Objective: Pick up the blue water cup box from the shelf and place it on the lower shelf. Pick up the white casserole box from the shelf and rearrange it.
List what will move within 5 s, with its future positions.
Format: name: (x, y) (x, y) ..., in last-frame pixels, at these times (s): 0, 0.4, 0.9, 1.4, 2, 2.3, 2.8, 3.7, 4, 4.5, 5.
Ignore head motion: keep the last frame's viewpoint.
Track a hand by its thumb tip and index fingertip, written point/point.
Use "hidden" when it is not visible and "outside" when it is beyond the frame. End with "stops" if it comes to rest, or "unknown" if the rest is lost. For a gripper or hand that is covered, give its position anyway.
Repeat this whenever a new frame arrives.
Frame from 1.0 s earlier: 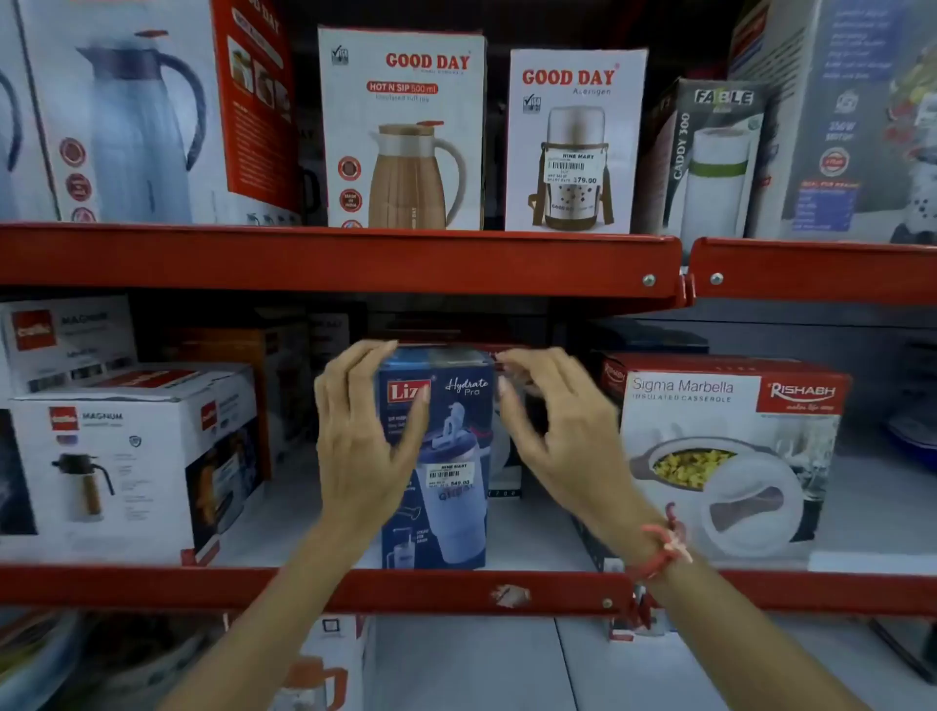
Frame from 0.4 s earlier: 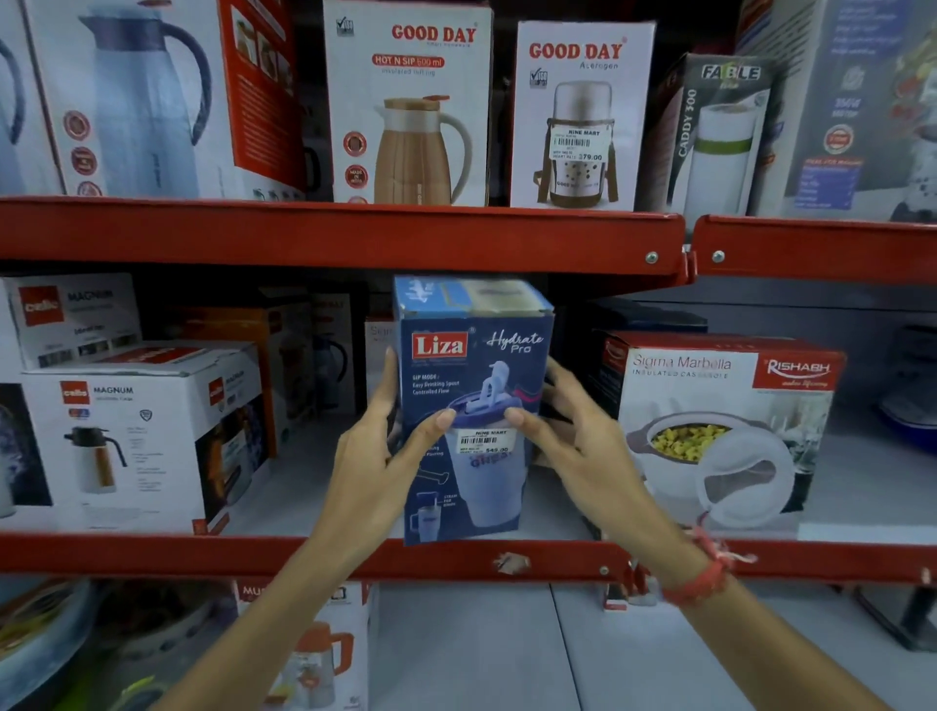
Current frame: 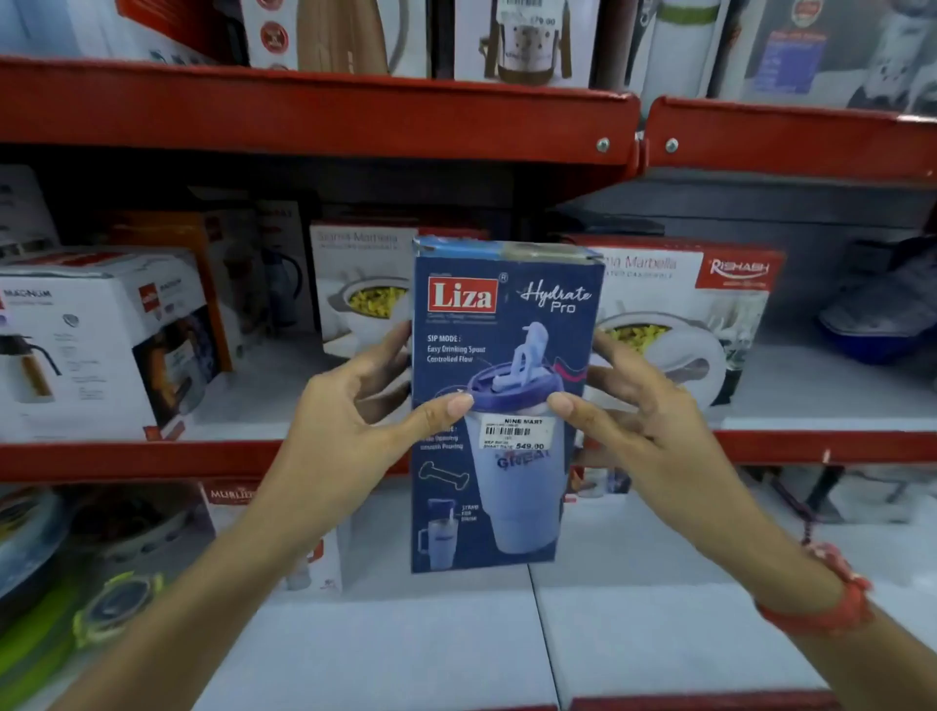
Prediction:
blue Liza water cup box: (498, 406) (535, 539) (524, 590) (525, 548) stops
white Rishabh casserole box: (676, 331) (676, 331) (676, 331) (676, 331) (642, 339) (621, 318) (585, 352) (387, 324) (384, 334) stops
left hand: (456, 407)/(428, 314) (506, 583)/(477, 487) (495, 632)/(476, 547) (552, 498)/(527, 472) (589, 367)/(544, 325) (543, 345)/(521, 300) (448, 413)/(450, 343) (311, 354)/(309, 313) (308, 366)/(310, 331) (312, 366)/(274, 321) (487, 545)/(461, 506)
right hand: (564, 401)/(564, 320) (580, 557)/(595, 473) (567, 608)/(566, 532) (653, 430)/(650, 410) (709, 331)/(705, 326) (709, 317)/(707, 286) (739, 363)/(732, 294) (460, 341)/(485, 296) (457, 350)/(479, 306) (465, 358)/(500, 317) (539, 542)/(559, 503)

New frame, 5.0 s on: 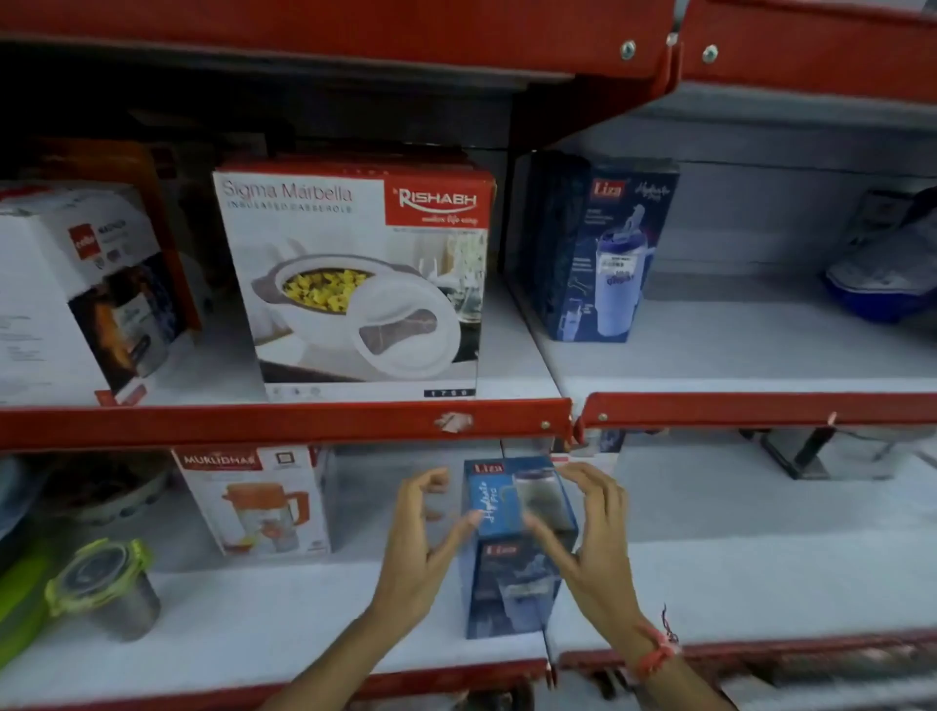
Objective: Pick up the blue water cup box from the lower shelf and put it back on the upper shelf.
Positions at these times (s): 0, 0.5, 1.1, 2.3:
blue Liza water cup box: (515, 548) (542, 561) (668, 367) (656, 285)
left hand: (478, 513)/(451, 472) (517, 575)/(498, 516) (595, 339)/(595, 272) (638, 275)/(614, 220)
right hand: (533, 509)/(555, 468) (582, 576)/(581, 520) (744, 353)/(729, 284) (709, 262)/(711, 226)

